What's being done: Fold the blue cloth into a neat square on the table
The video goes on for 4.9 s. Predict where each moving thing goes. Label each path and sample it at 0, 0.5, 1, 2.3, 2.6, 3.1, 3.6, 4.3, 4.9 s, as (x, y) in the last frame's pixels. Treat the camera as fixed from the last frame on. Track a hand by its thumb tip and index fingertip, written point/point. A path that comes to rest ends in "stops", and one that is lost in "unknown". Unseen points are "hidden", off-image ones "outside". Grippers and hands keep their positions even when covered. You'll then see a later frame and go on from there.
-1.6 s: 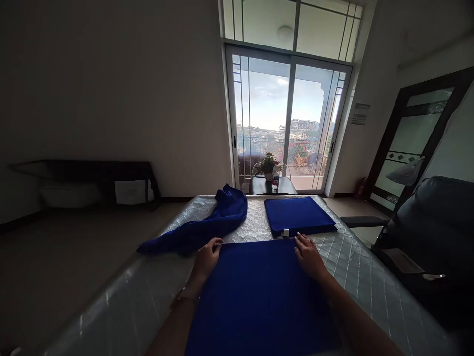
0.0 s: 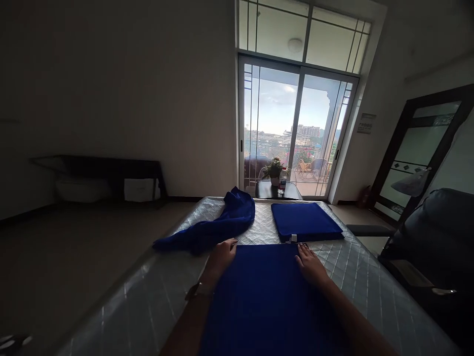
left hand: (237, 244)/(241, 241) (248, 256)/(248, 246) (271, 250)/(263, 241) (252, 253)/(240, 244) (251, 253)/(240, 244) (251, 253)/(240, 244) (251, 252)/(239, 243) (274, 266)/(274, 254) (250, 261)/(237, 250)

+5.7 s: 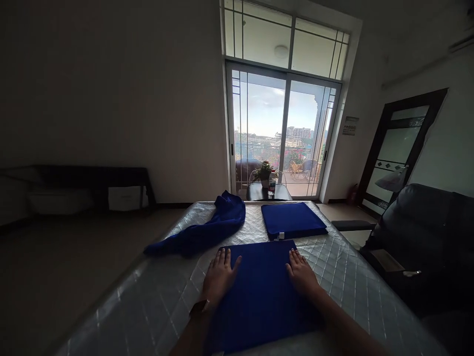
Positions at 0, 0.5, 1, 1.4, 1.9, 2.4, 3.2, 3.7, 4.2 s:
left hand: (239, 259)/(228, 250) (239, 260)/(227, 251) (293, 269)/(290, 256) (242, 274)/(246, 262) (233, 277)/(230, 263) (237, 272)/(229, 260) (261, 288)/(259, 272) unknown
right hand: (287, 265)/(289, 253) (288, 265)/(290, 252) (289, 269)/(289, 253) (289, 265)/(290, 252) (290, 268)/(291, 255) (292, 281)/(293, 264) (293, 280)/(294, 264) (294, 280)/(293, 264) (294, 302)/(295, 281)

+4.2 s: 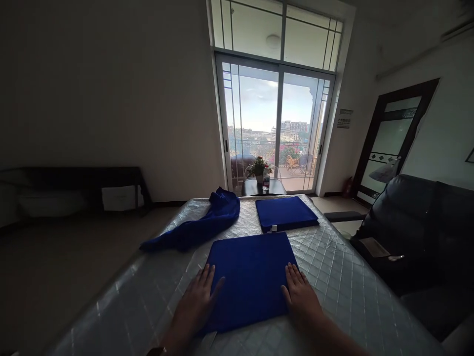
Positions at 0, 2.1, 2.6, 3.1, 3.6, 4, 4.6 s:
right hand: (283, 286)/(285, 268) (284, 284)/(288, 266) (288, 278)/(290, 262) (279, 252)/(283, 241) (280, 253)/(281, 241) (279, 258)/(280, 242) (280, 252)/(281, 242)

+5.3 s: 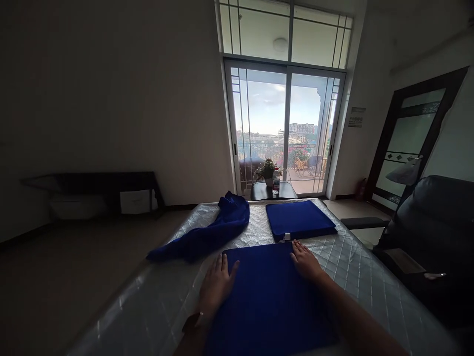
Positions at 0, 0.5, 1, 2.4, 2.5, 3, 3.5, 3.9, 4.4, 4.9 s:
folded blue cloth: (267, 296) (264, 294) (259, 289) (267, 294) stops
left hand: (238, 263)/(223, 255) (236, 266)/(223, 255) (298, 255)/(295, 244) (241, 255)/(231, 248) (241, 255)/(231, 248) (241, 256)/(230, 248) (240, 255)/(230, 247) (299, 261)/(295, 249) (250, 265)/(250, 253) (238, 261)/(229, 252)
right hand: (291, 253)/(292, 242) (293, 253)/(294, 242) (291, 257)/(292, 242) (292, 254)/(293, 242) (292, 254)/(293, 242) (293, 258)/(294, 245) (293, 260)/(295, 248) (293, 265)/(293, 249) (294, 260)/(295, 248) (294, 260)/(295, 248)

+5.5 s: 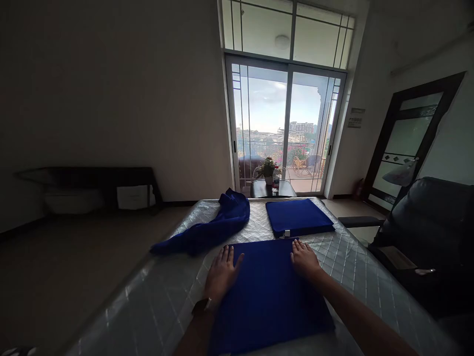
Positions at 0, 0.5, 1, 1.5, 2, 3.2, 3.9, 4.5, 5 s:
left hand: (242, 256)/(231, 247) (241, 258)/(232, 248) (241, 257)/(230, 248) (298, 251)/(293, 242) (240, 251)/(236, 243) stops

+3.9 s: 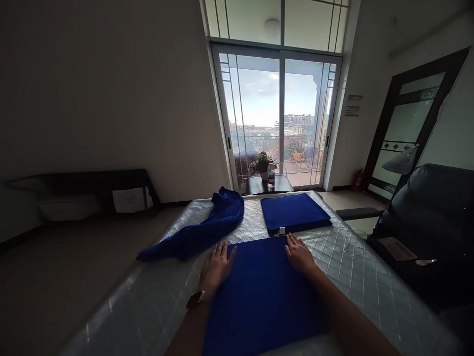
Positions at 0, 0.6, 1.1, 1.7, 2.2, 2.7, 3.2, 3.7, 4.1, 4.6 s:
left hand: (235, 251)/(227, 243) (235, 250)/(226, 243) (235, 250)/(226, 242) (235, 249)/(225, 242) (235, 250)/(226, 243) (287, 253)/(284, 243) (241, 259)/(233, 249) (236, 259)/(225, 250) (237, 257)/(228, 248) (295, 266)/(287, 254)
right hand: (286, 246)/(287, 236) (286, 247)/(286, 236) (286, 246)/(287, 236) (286, 247)/(287, 236) (287, 247)/(287, 236) (287, 249)/(287, 237) (287, 247)/(287, 237) (287, 255)/(289, 241) (288, 262)/(289, 247) (289, 263)/(289, 248)

